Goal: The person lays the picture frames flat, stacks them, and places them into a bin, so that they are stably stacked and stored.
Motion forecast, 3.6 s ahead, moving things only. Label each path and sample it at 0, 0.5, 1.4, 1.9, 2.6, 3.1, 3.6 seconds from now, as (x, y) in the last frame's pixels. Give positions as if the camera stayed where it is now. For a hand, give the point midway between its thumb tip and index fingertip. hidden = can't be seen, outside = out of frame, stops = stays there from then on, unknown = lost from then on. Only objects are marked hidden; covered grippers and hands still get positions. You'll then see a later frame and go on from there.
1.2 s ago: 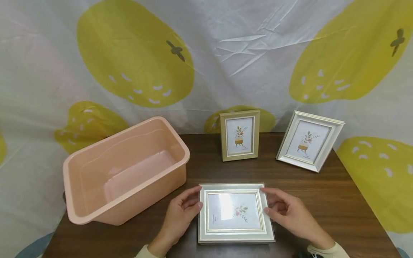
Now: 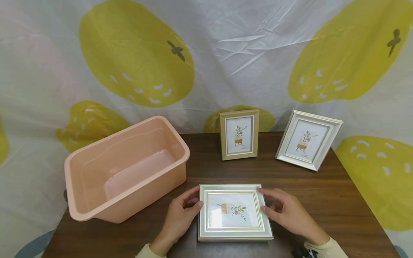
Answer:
tan wooden picture frame: (239, 135) (239, 135) (239, 135) (239, 135) (239, 135) (237, 143) (239, 146)
right hand: (258, 196) (257, 193) (257, 154) (250, 126) (243, 122) (245, 127) (247, 133)

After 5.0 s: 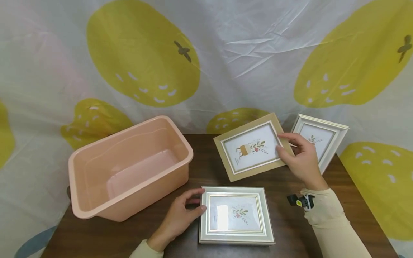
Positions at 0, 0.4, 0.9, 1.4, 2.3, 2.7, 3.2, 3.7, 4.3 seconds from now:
tan wooden picture frame: (252, 147) (252, 157) (247, 177) (244, 203) (244, 190) (244, 189) (242, 190) (239, 194) (238, 202)
left hand: (208, 194) (206, 190) (206, 173) (221, 177) (211, 184) (208, 186) (207, 186) stops
right hand: (276, 140) (277, 149) (274, 165) (268, 184) (271, 175) (269, 174) (268, 173) (268, 178) (265, 191)

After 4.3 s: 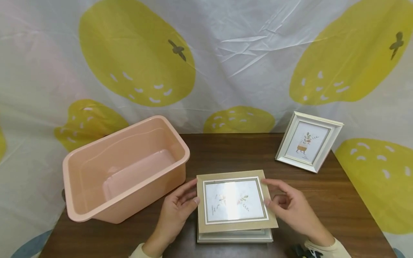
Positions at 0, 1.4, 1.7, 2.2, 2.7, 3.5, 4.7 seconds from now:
tan wooden picture frame: (236, 201) (234, 209) stops
right hand: (262, 188) (259, 195) (258, 195) (261, 189) (281, 166) (308, 123) (308, 132)

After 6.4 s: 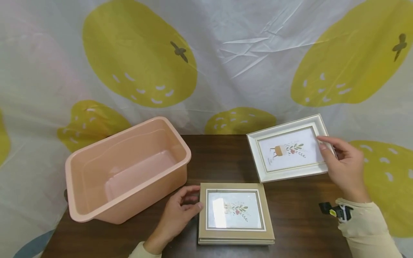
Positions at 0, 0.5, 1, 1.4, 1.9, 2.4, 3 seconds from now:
white picture frame with gold trim: (291, 148) (283, 157) (268, 178) (258, 194) (253, 204) (252, 195) (251, 188)
left hand: (204, 192) (201, 184) (209, 174) (216, 174) (223, 181) (218, 178) (213, 181)
right hand: (315, 141) (311, 149) (300, 166) (287, 177) (283, 184) (280, 177) (280, 170)

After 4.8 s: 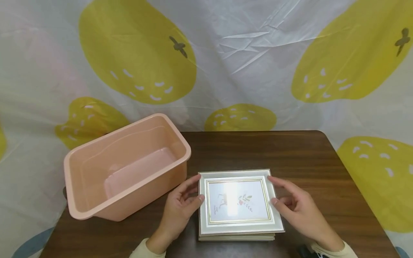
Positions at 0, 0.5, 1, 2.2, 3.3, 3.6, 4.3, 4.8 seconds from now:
left hand: (205, 183) (206, 183) (207, 184) (207, 185) (204, 188) (205, 190) (205, 191) (203, 188)

